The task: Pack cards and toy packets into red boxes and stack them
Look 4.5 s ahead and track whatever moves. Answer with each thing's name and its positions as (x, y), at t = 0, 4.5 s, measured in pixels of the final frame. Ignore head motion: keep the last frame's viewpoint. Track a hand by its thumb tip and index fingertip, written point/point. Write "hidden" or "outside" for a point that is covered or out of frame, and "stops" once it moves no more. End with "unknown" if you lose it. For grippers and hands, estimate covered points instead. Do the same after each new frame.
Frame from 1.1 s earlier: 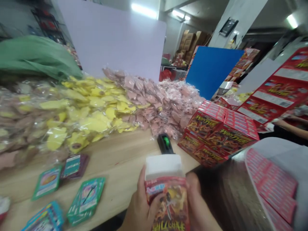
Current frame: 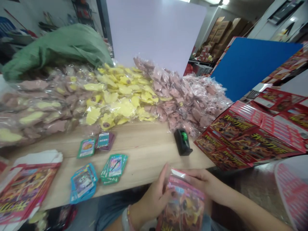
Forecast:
small red printed box: (182, 205) (159, 149)
left hand: (174, 190)/(166, 164) (178, 178)/(174, 198)
right hand: (184, 177)/(172, 175) outside/(206, 222)

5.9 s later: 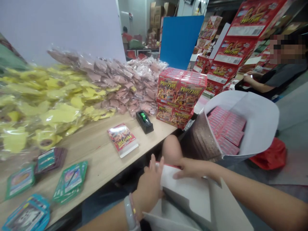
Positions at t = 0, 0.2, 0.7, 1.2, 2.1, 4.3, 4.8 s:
red display carton with white interior: (188, 199) (190, 201) (186, 206) (186, 208) (186, 218) (188, 61) (194, 59)
left hand: (160, 196)/(162, 159) (161, 192)/(163, 160) (169, 199)/(170, 164) (170, 177)/(169, 164) (161, 175)/(166, 175) (166, 29)/(178, 46) unknown
right hand: (175, 176)/(172, 172) (213, 172)/(202, 158) (203, 199)/(205, 177) outside (210, 222)/(221, 199) (235, 39)/(218, 50) (216, 61)/(203, 69)

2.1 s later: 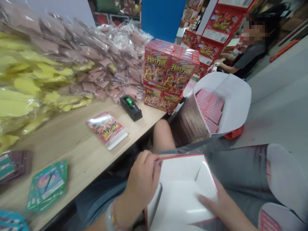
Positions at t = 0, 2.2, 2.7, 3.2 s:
red display carton with white interior: (180, 192) (176, 40) (185, 33) hidden
left hand: (157, 162)/(161, 161) outside/(169, 4) unknown
right hand: (199, 189)/(206, 170) (236, 1)/(213, 17) (212, 32)/(196, 42) unknown

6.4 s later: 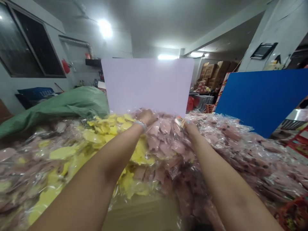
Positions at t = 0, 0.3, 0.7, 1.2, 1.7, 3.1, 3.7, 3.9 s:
small bunch of game cards: hidden hidden (207, 164) outside hidden hidden hidden hidden
handful of pink toy packets: (161, 130) (168, 162) (167, 203) outside stops
left hand: (158, 119)/(152, 116) (161, 148)/(158, 147) (157, 187)/(160, 174) outside unknown

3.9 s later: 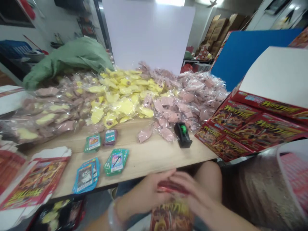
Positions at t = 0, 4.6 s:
left hand: (173, 190)/(174, 164) (144, 177)/(149, 172)

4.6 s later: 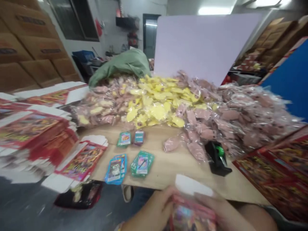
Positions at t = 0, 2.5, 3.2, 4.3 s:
small red printed box: (193, 209) (188, 183) (184, 179) (196, 190)
small bunch of game cards: hidden (140, 165) (137, 163) (213, 162)
left hand: (180, 199)/(186, 196) (121, 172)/(124, 156) (114, 164)/(120, 161) (179, 186)/(207, 180)

